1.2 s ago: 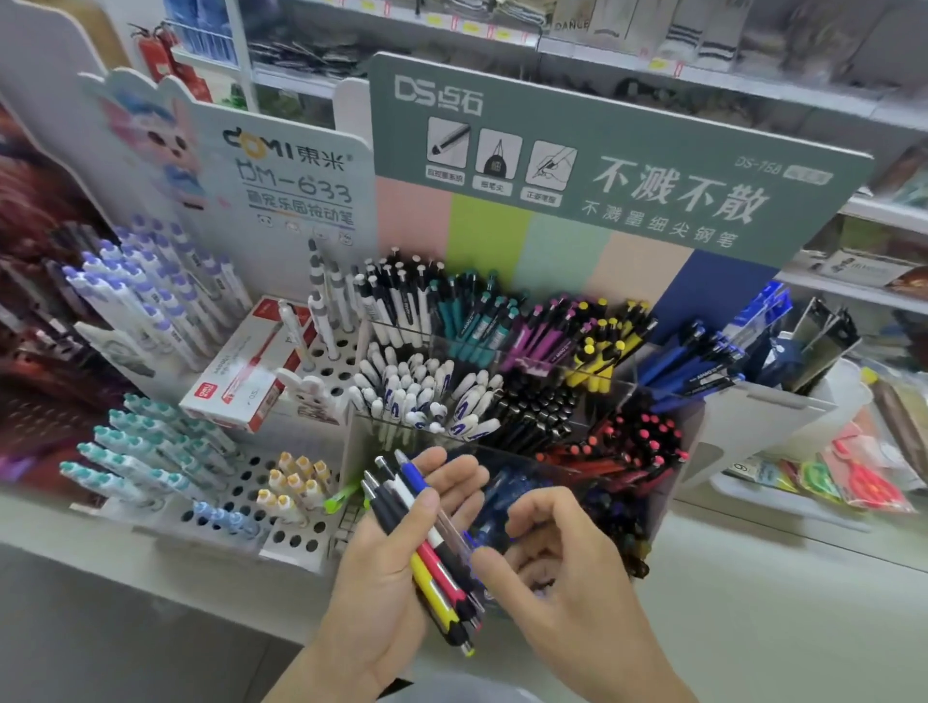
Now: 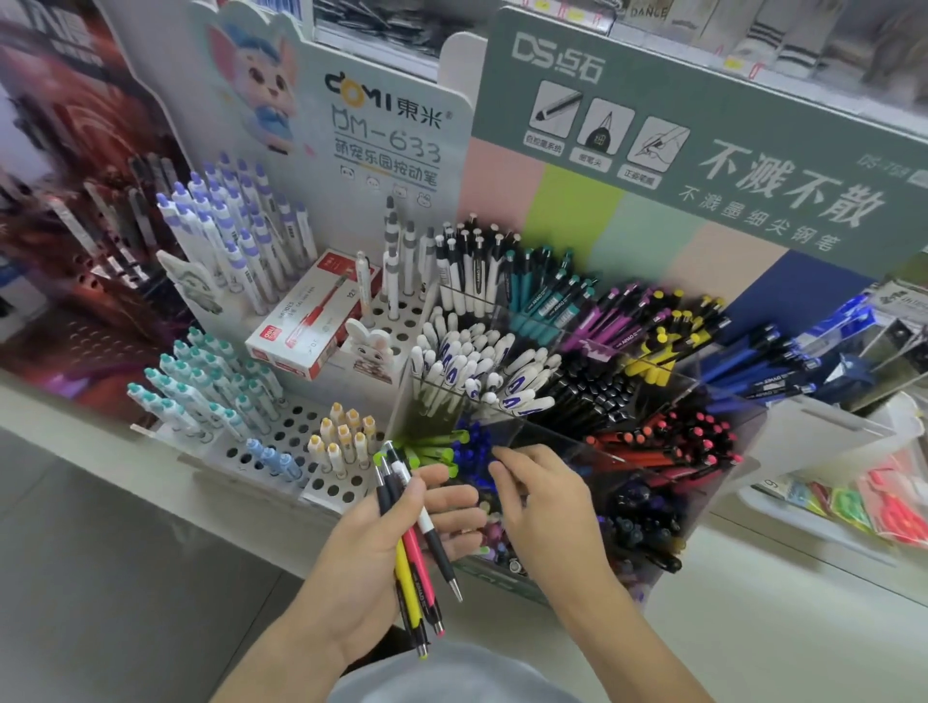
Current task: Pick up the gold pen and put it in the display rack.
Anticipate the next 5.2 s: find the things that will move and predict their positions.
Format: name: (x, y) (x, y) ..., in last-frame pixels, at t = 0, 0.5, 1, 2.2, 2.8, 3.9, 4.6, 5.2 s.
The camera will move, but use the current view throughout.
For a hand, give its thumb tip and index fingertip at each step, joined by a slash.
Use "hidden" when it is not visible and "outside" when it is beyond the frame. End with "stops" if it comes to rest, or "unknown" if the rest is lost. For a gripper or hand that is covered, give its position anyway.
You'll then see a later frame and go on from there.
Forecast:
yellow-gold pen with black grip: (403, 567) (408, 561) (430, 595) (417, 502) (490, 456) (569, 468) (718, 438) hidden
pink pen with black grip: (413, 548) (419, 544) (447, 584) (422, 478) (495, 442) (818, 437) hidden hidden
white pen with black grip: (425, 522) (429, 519) (467, 565) hidden hidden hidden hidden hidden
left hand: (424, 477)/(449, 472) (429, 473)/(463, 469) (501, 515)/(517, 554) (420, 425)/(446, 413) (484, 398)/(494, 419) (555, 497)/(551, 497) (688, 472)/(712, 452) (667, 339)/(665, 296)
right hand: (493, 463)/(491, 448) (478, 465)/(479, 448) (485, 486)/(479, 465) (510, 263)/(517, 236) (535, 484)/(533, 468) (854, 441)/(925, 442) (746, 434)/(766, 405) (705, 346)/(721, 312)

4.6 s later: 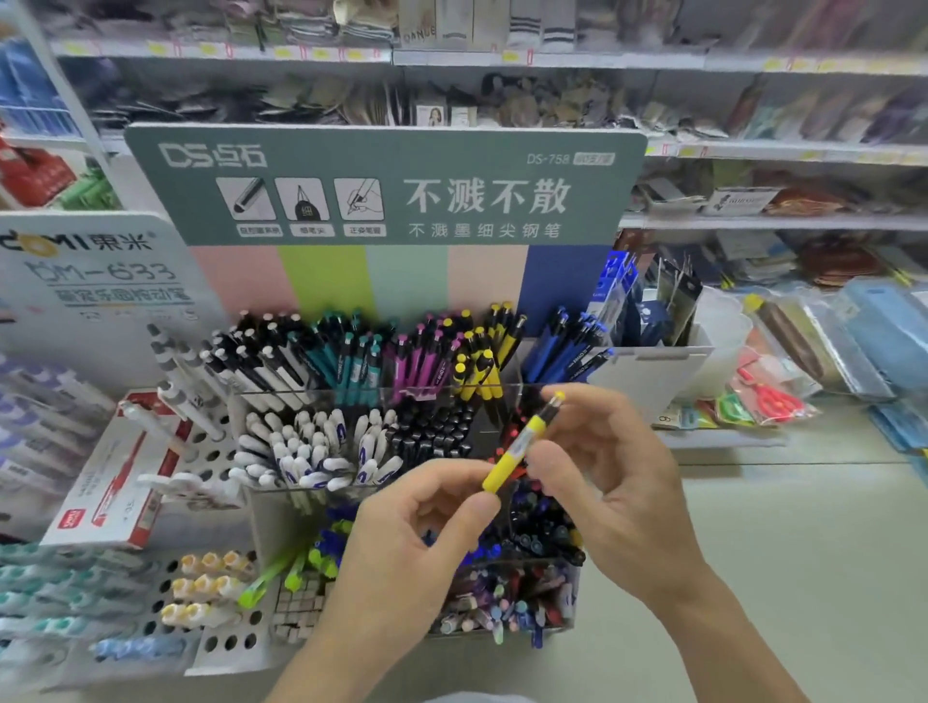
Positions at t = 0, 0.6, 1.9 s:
left hand: (497, 502)/(511, 472) (474, 358)/(456, 319) (488, 430)/(494, 412)
right hand: (532, 443)/(543, 405) (509, 351)/(509, 314) (551, 444)/(553, 423)

